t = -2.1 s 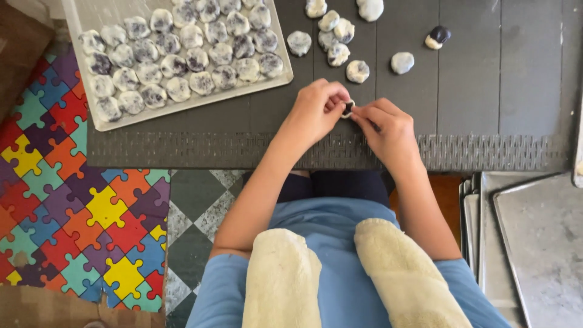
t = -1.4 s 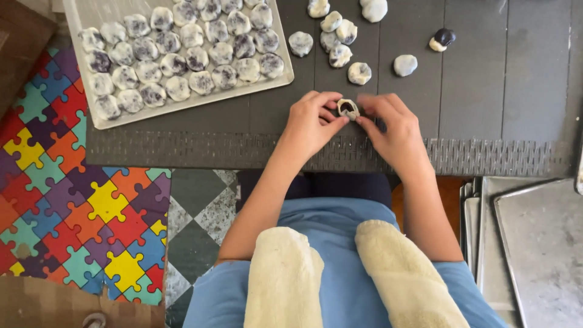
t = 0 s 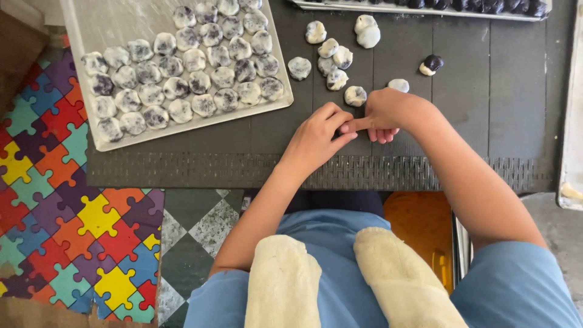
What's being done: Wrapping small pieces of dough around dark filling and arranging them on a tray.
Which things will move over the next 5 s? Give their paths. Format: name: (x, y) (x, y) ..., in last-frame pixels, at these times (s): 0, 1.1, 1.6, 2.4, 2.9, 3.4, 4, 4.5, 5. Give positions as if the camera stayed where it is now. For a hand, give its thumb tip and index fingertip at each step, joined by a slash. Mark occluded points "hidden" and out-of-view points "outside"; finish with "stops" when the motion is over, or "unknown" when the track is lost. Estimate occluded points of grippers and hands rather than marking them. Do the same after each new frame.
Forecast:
filled dough piece: (347, 128) (363, 116) (400, 47) stops
filled dough piece: (431, 65) (431, 65) (430, 66) (365, 132) (345, 134) (339, 137) stops
left hand: (353, 138)/(350, 122) (324, 105)/(326, 95) (332, 107)/(338, 100) (354, 141)/(367, 116) (345, 141)/(344, 122) (339, 140)/(337, 124) (337, 150)/(339, 131) (334, 136)/(337, 126) (336, 134)/(337, 125)
right hand: (348, 135)/(375, 143) (376, 117)/(374, 111) (431, 72)/(433, 55) (363, 143)/(372, 110) (352, 141)/(351, 124) (344, 145)/(346, 123) (343, 140)/(343, 132) (347, 142)/(346, 131) (350, 143)/(347, 133)

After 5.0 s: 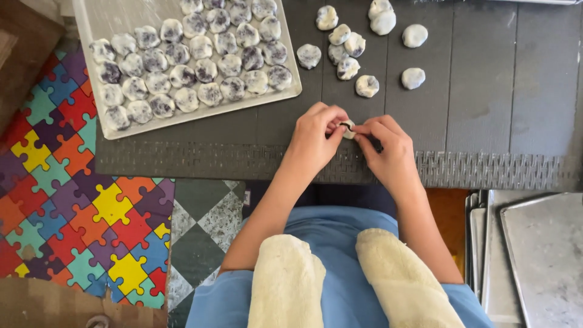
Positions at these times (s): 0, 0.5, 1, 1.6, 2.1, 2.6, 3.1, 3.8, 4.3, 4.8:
metal baking tray of wrapped dough: (187, 53) (187, 53) (187, 53) (187, 53) (187, 53) (187, 53) (207, 36) (196, 24) (145, 123) (159, 153)
filled dough piece: (347, 129) (348, 126) (347, 127) (345, 131) (347, 131) (405, 99) (471, 63) stops
left hand: (343, 126)/(344, 118) (345, 130)/(350, 120) (344, 133)/(343, 111) (356, 135)/(348, 119) (266, 120)/(258, 104) (123, 124)/(116, 109) (30, 12)/outside (67, 20)/(65, 2) (27, 166)/(19, 152) (37, 214)/(60, 198)
right hand: (356, 136)/(354, 126) (352, 129)/(350, 123) (361, 121)/(364, 114) (345, 136)/(374, 145) (346, 132)/(337, 120) unknown

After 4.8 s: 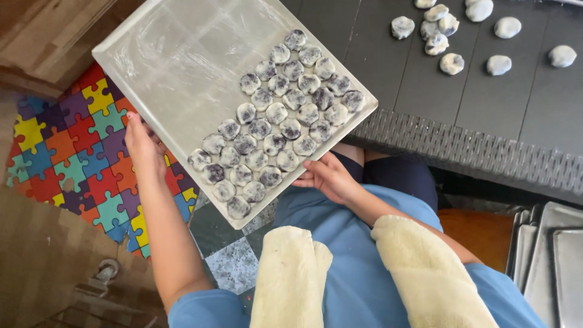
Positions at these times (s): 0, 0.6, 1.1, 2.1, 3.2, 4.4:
metal baking tray of wrapped dough: (235, 96) (292, 88) (281, 129) (278, 66) (294, 52) (296, 50)
left hand: (130, 115)/(147, 111) (121, 136)/(152, 113) (98, 158)/(122, 114) (273, 169)/(283, 160) (285, 28)/outside (350, 16)/outside
right hand: (306, 166)/(297, 154) (380, 138)/(370, 116) (453, 35)/(420, 6) (433, 59)/(406, 45) (404, 117)/(399, 105) (411, 118)/(400, 109)

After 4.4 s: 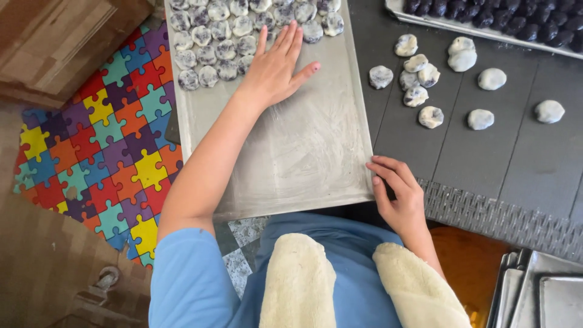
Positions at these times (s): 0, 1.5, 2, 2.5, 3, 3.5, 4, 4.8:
filled dough piece: (381, 77) (385, 81) (275, 48) (271, 69) (268, 70) stops
filled dough piece: (406, 45) (403, 42) (374, 35) (293, 66) (289, 67) stops
left hand: (319, 67)/(302, 25) (377, 79)/(380, 73) (265, 49)/(260, 22) (260, 77)/(257, 51) (273, 93)/(260, 49) (186, 41)/(170, 3) (232, 99)/(220, 67) (200, 99)/(191, 68)
right hand: (377, 176)/(368, 165) (406, 38)/(404, 25) (365, 43)/(363, 28) (277, 70)/(277, 50) (266, 92)/(260, 51) (238, 81)/(236, 48) (233, 98)/(221, 70) (248, 108)/(238, 70)

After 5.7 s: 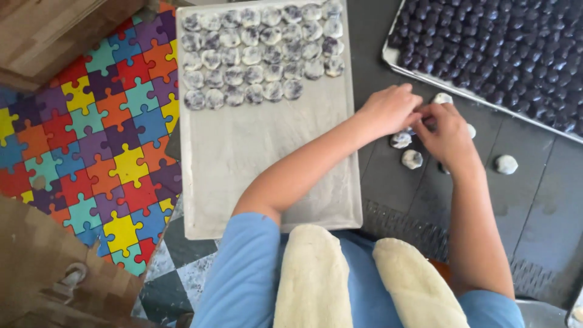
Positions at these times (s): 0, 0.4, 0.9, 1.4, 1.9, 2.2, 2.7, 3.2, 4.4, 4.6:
filled dough piece: (393, 110) (393, 109) (316, 61) (307, 89) hidden hidden hidden (320, 77) stops
filled dough piece: (428, 122) (416, 125) (426, 106) (328, 89) hidden hidden hidden (341, 76) stops
filled dough piece: (397, 124) (397, 124) (397, 124) (397, 124) (397, 124) (397, 124) (397, 124) (397, 126) (176, 123) (179, 122)
filled dough piece: (441, 113) (441, 113) (441, 113) (441, 113) (441, 113) (441, 113) (443, 116) (445, 119) (198, 120) (201, 119)
left hand: (420, 116)/(413, 111) (396, 112)/(402, 96) (317, 61)/(322, 45) (315, 93)/(310, 81) (319, 115)/(318, 81) (322, 122)/(318, 85) (357, 103)/(362, 79) (391, 132)/(395, 125) (191, 132)/(176, 113) (197, 150)/(184, 119)
right hand: (417, 123)/(422, 117) (419, 128)/(418, 114) (424, 108)/(422, 98) (329, 88)/(327, 78) (317, 116)/(320, 79) (323, 116)/(320, 85) (415, 98)/(408, 77) (446, 125)/(452, 114) (199, 134)/(192, 111) (196, 155)/(185, 122)

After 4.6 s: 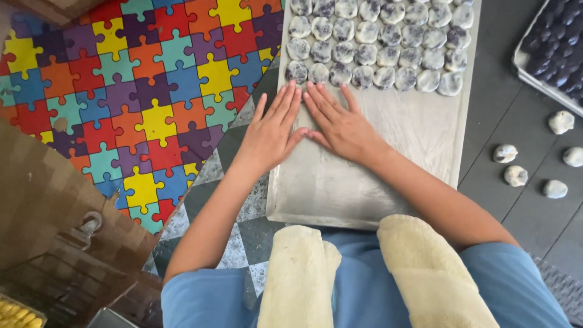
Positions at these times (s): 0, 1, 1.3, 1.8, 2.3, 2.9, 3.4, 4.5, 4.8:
metal baking tray of wrapped dough: (373, 105) (367, 106) (371, 101) (391, 93) (396, 91) stops
filled dough piece: (299, 89) (321, 74) stops
filled dough piece: (317, 89) (340, 75) stops
filled dough piece: (506, 153) (506, 153) (506, 153) (506, 153) (469, 131) (408, 95) (364, 76) (377, 80) (382, 81)
filled dough piece: (516, 176) (516, 176) (516, 176) (516, 176) (515, 181) (465, 124) (384, 76) stops
left hand: (308, 125)/(301, 89) (271, 145)/(263, 112) (269, 137)/(256, 107) (323, 137)/(307, 104) (518, 156)/(525, 153) (409, 92)/(424, 74) (364, 87)/(369, 70) (392, 108)/(392, 66) (480, 113)/(489, 87)
right hand: (304, 130)/(302, 92) (517, 225)/(495, 174) (540, 216)/(496, 168) (508, 206)/(498, 181) (525, 184)/(539, 169) (477, 128)/(482, 114) (389, 81)/(392, 64) (416, 109)/(416, 73) outside

